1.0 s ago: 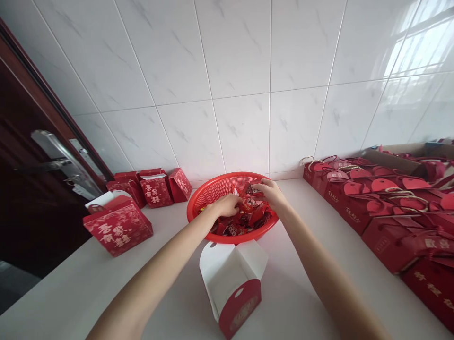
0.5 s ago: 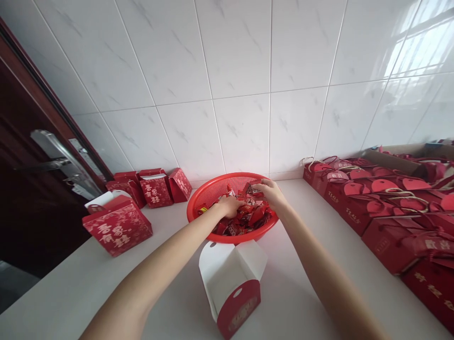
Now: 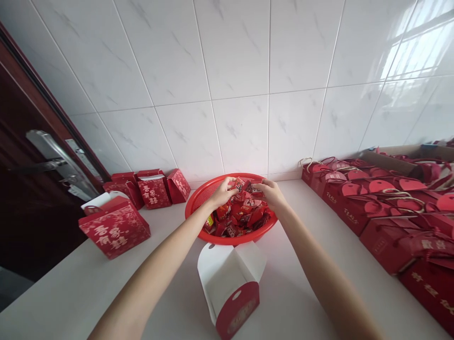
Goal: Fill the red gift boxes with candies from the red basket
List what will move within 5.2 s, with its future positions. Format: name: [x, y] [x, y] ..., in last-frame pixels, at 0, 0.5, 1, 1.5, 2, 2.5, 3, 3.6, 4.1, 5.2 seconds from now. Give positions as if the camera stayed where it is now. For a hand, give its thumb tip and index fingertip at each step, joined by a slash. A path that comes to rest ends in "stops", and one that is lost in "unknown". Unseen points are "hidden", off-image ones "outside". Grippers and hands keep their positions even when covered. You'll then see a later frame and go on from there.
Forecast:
red gift box with rounded flaps: [231, 290] [231, 290] [231, 290] [231, 290] [231, 290] [233, 294] [234, 294] [235, 295] [232, 313] [248, 314]
handful of red wrapped candies: [249, 187] [251, 190] [256, 184] [257, 183] [249, 182] [227, 237] [225, 278] [226, 296] [226, 296] hidden
left hand: [238, 189]/[239, 181] [242, 193]/[243, 176] [244, 212]/[251, 201] [238, 194]/[236, 204] [213, 231]/[217, 236] [192, 274]/[207, 266] unknown
right hand: [251, 185]/[254, 185] [250, 186]/[254, 185] [253, 183]/[258, 182] [255, 182]/[258, 182] [248, 180]/[250, 179] [226, 253]/[215, 253] [218, 269]/[208, 272] [245, 263]/[244, 253] [236, 303]/[223, 291] [247, 295]/[242, 279]

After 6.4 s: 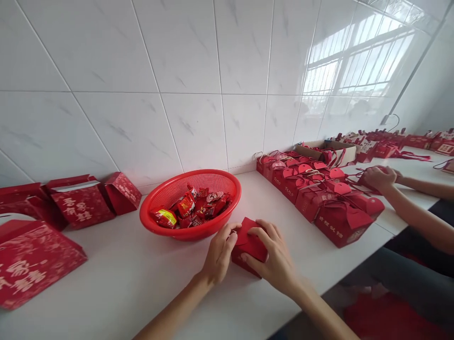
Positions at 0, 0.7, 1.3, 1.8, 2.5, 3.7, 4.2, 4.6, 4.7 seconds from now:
red gift box with rounded flaps: [250, 246] [364, 159] hidden hidden hidden hidden hidden hidden hidden
red gift box with cord handle: [13, 226] [13, 226] [13, 226] [13, 226] [13, 226] outside outside outside outside
left hand: [235, 230]/[242, 226] [242, 238]/[246, 246] [244, 241]/[244, 253] [246, 245]/[248, 256] [176, 268]/[187, 267] outside outside unknown
right hand: [245, 252]/[246, 235] [358, 151]/[370, 146] unknown

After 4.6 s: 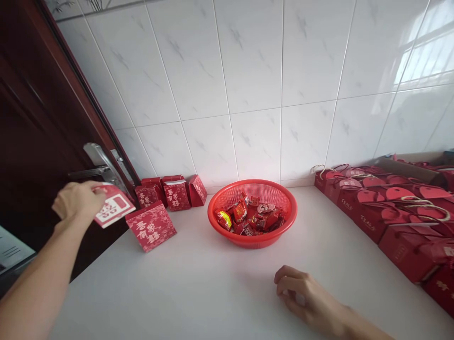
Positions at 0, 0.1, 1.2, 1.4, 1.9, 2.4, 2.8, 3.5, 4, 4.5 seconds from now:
red gift box with cord handle: [121, 185] [115, 177] [282, 281] [276, 274] [274, 283] stops
handful of red and gold wrapped candies: hidden hidden hidden hidden hidden hidden hidden [269, 199] [255, 203] [260, 202]
right hand: [284, 298]/[281, 305] [283, 294]/[280, 303] [290, 293]/[275, 263] [294, 287]/[291, 282] [294, 251]/[284, 239] [271, 204]/[264, 196] [263, 206]/[258, 197] [266, 198]/[266, 192] [246, 212]/[253, 201] [258, 194]/[258, 195]

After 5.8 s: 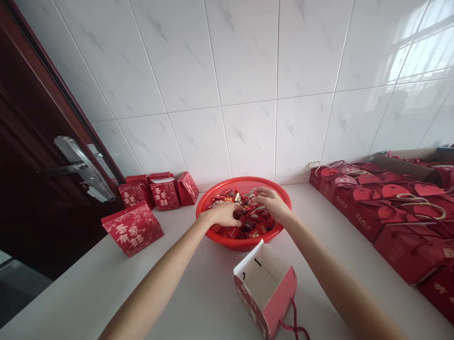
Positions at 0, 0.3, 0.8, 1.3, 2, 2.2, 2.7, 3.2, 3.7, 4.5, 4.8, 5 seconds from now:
left hand: [240, 226]/[246, 218] [246, 220]/[248, 218] [244, 200]/[246, 203] [241, 197]/[245, 191] [236, 222]/[240, 222] [248, 225]/[241, 225] [247, 229]/[248, 227] [242, 217]/[252, 215] [249, 202]/[244, 191] [246, 194]/[243, 183] stops
right hand: [252, 198]/[252, 194] [253, 195]/[256, 193] [256, 193]/[259, 191] [256, 194]/[256, 189] [255, 196]/[256, 191] [255, 195]/[256, 190] [254, 195]/[257, 191] [255, 195]/[256, 191] [256, 192]/[259, 187] [252, 189]/[256, 191] stops

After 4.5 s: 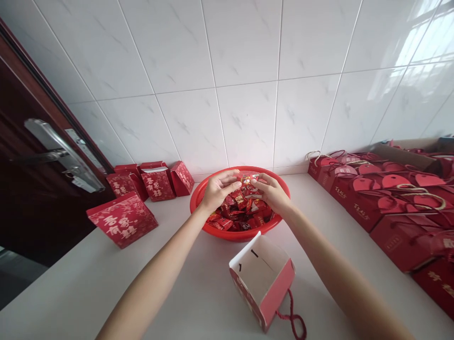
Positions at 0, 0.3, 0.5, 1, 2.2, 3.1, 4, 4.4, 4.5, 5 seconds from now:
left hand: [242, 183]/[240, 172] [241, 182]/[239, 174] [240, 182]/[238, 175] [239, 182]/[239, 177] [242, 186]/[237, 179] [244, 197]/[245, 193] [242, 191]/[242, 189] [239, 182]/[237, 183] stops
right hand: [249, 178]/[253, 181] [249, 179]/[252, 181] [248, 180]/[252, 182] [247, 178]/[251, 183] [245, 182]/[248, 185] [247, 183]/[254, 183] [250, 185]/[256, 184] [245, 193]/[252, 187] stops

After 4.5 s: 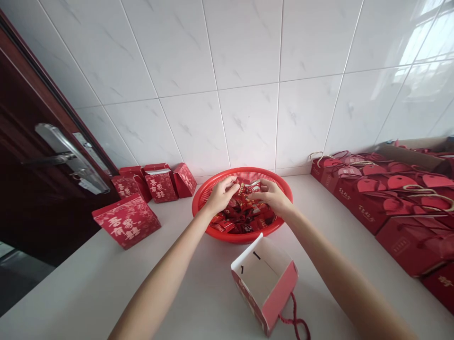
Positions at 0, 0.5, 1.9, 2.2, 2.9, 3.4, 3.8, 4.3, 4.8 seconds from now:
handful of red and gold wrapped candies: [253, 189] [252, 190] [256, 183] [256, 185] [255, 184] [255, 185] [256, 184] stops
left hand: [242, 186]/[241, 184] [241, 188]/[242, 184] [238, 204]/[245, 205] [233, 219]/[248, 217] [242, 220]/[243, 217] [246, 207]/[246, 196] [242, 195]/[242, 187] [234, 185]/[232, 180] [241, 204]/[248, 204]
right hand: [247, 197]/[254, 190] [245, 196]/[253, 189] [251, 188]/[257, 181] [250, 190]/[257, 183] [250, 189]/[257, 184] [251, 189]/[256, 183] [251, 187]/[257, 182] stops

